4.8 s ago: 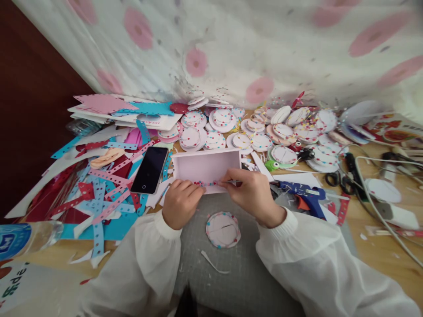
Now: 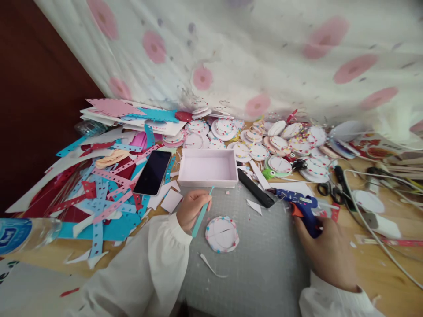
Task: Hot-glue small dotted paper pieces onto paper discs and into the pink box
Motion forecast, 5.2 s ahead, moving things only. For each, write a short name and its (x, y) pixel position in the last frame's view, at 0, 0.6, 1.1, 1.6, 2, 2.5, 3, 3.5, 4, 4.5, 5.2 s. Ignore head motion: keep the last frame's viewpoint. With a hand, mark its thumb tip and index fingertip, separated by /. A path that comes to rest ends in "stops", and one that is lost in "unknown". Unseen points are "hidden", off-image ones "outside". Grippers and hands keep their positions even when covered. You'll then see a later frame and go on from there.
teal tweezers: (202, 213) (204, 213) (206, 219) (207, 218) (207, 219) (207, 219) (207, 220) (208, 220) (209, 213) (243, 211) (254, 209)
blue hot glue gun: (301, 205) (329, 192) (260, 193) (262, 194) (261, 194) (261, 194) (262, 195) (309, 209) stops
tiny paper dot: (213, 187) (215, 187) (219, 193) (220, 194) (220, 194) (220, 195) (220, 194) (217, 192) (210, 187) (218, 198) (230, 214)
left hand: (214, 196)/(206, 210) (214, 200)/(208, 211) (215, 207)/(210, 219) (217, 206)/(211, 220) (216, 207)/(210, 219) (216, 207)/(211, 220) (216, 207)/(211, 220) (215, 204)/(213, 220) (211, 194)/(210, 205) (213, 192)/(213, 211) (219, 218)/(213, 225)
right hand: (296, 218)/(311, 220) (306, 203)/(328, 203) (253, 204)/(266, 199) (253, 205)/(266, 199) (252, 205)/(265, 199) (253, 205)/(265, 198) (254, 205)/(266, 195) (297, 216)/(319, 213) (216, 214)/(210, 212) (237, 205)/(227, 203) (251, 209)/(251, 209)

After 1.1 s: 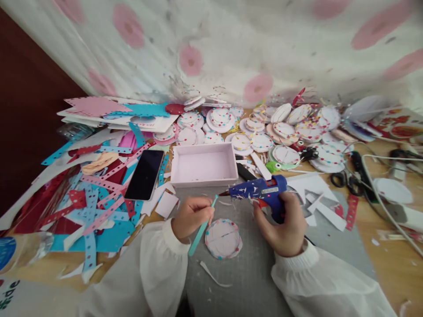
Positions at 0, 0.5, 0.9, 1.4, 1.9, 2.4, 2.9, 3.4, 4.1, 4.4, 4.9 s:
teal tweezers: (203, 226) (204, 226) (204, 227) (204, 226) (204, 227) (205, 227) (205, 221) (243, 220) (258, 213) stops
blue hot glue gun: (264, 191) (266, 192) (265, 192) (265, 192) (266, 193) (322, 205) stops
tiny paper dot: (217, 195) (217, 197) (218, 197) (218, 197) (217, 197) (215, 194) (205, 190) (215, 202) (229, 220) stops
left hand: (213, 212)/(207, 226) (214, 211)/(208, 227) (214, 212)/(208, 227) (214, 212)/(209, 228) (214, 212)/(209, 228) (212, 208)/(212, 226) (206, 197)/(207, 209) (209, 195)/(211, 216) (219, 223)/(212, 231) stops
right hand: (256, 205)/(271, 198) (256, 206)/(271, 198) (255, 206)/(270, 199) (256, 206)/(270, 198) (257, 205)/(271, 194) (308, 214)/(334, 210) (212, 224)/(206, 220) (236, 211)/(224, 211) (253, 212)/(254, 212) (250, 214)/(250, 214) (248, 215)/(249, 215)

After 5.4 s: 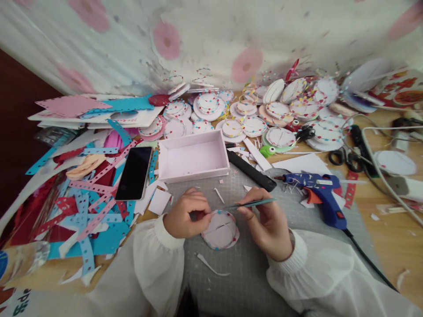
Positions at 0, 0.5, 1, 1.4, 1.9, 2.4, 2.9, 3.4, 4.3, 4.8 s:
pink cardboard box: (193, 156) (193, 156) (193, 156) (193, 156) (193, 156) (193, 156) (193, 156) (193, 156) (194, 166) (196, 166)
teal tweezers: (247, 205) (245, 206) (246, 207) (252, 203) (248, 207) (255, 216) (252, 216) (279, 191) (265, 199) (242, 178)
paper disc with dotted rim: (220, 229) (220, 229) (221, 228) (221, 228) (220, 229) (221, 229) (220, 229) (214, 216) stops
left hand: (211, 214)/(205, 223) (211, 214)/(206, 223) (213, 214)/(208, 225) (213, 214)/(207, 225) (213, 214)/(207, 226) (214, 214)/(207, 225) (213, 214)/(207, 225) (201, 193)/(210, 204) (202, 206)/(198, 192) (202, 207)/(199, 190)
right hand: (241, 207)/(242, 206) (238, 207)/(240, 208) (239, 210)/(239, 209) (244, 205)/(244, 206) (239, 210)/(239, 209) (242, 218)/(239, 216) (239, 217)/(236, 218) (264, 190)/(269, 186) (253, 199)/(262, 198) (230, 180)/(236, 181)

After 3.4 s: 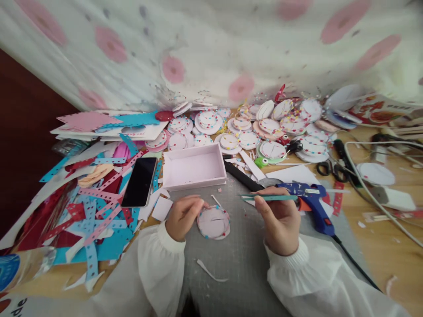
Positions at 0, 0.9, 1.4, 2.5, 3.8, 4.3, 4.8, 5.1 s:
pink cardboard box: (194, 166) (193, 178) stops
teal tweezers: (270, 198) (258, 205) (237, 186) (219, 180) (236, 184) (226, 186) (226, 188) (229, 177)
left hand: (202, 200)/(210, 210) (202, 212)/(199, 199) stops
right hand: (256, 197)/(261, 194) (247, 206)/(255, 204) (226, 188)/(232, 188) (220, 180)/(219, 181) (228, 182)/(234, 184) (224, 188)/(226, 185) (217, 190)/(224, 192) (223, 181)/(227, 175)

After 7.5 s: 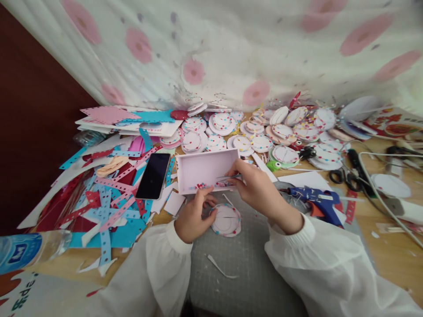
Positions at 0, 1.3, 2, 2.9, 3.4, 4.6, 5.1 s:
teal tweezers: (229, 178) (231, 177) (227, 182) (230, 179) (232, 176) (257, 208) (257, 209)
tiny paper dot: hidden hidden hidden hidden (217, 176) (228, 204) (227, 203)
left hand: (215, 211)/(214, 190) (215, 211)/(213, 192) (216, 211)/(214, 192) (215, 211)/(213, 193) (215, 210)/(212, 185) (225, 204)/(229, 206) (223, 201)/(230, 207)
right hand: (233, 179)/(232, 179) (234, 175)/(234, 177) (234, 179)/(230, 184) (237, 177)/(234, 180) (237, 174)/(236, 178) (254, 208)/(263, 213) (254, 209)/(263, 213)

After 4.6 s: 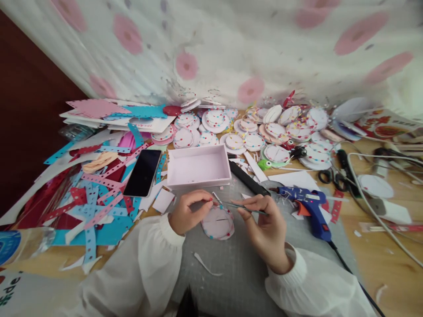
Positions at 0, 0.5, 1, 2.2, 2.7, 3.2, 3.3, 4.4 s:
teal tweezers: (243, 207) (243, 208) (244, 207) (212, 212) (198, 218) (198, 219) (198, 219) (200, 224)
blue hot glue gun: (308, 201) (308, 201) (308, 201) (308, 201) (306, 202) (326, 198) (325, 191) (258, 193)
tiny paper dot: (215, 203) (214, 202) (216, 203) (200, 186) (203, 189) (204, 191) (205, 191) (212, 196)
left hand: (213, 203)/(217, 205) (211, 200)/(217, 206) (212, 202)/(218, 208) (208, 196)/(210, 208) (204, 197)/(203, 213) (206, 200)/(204, 215) (207, 200)/(204, 216) (213, 209)/(200, 223)
right hand: (241, 207)/(249, 213) (240, 208)/(249, 213) (243, 207)/(253, 212) (225, 227)/(211, 230) (298, 215)/(327, 216) (304, 208)/(337, 213) (299, 202)/(332, 205) (251, 204)/(265, 192)

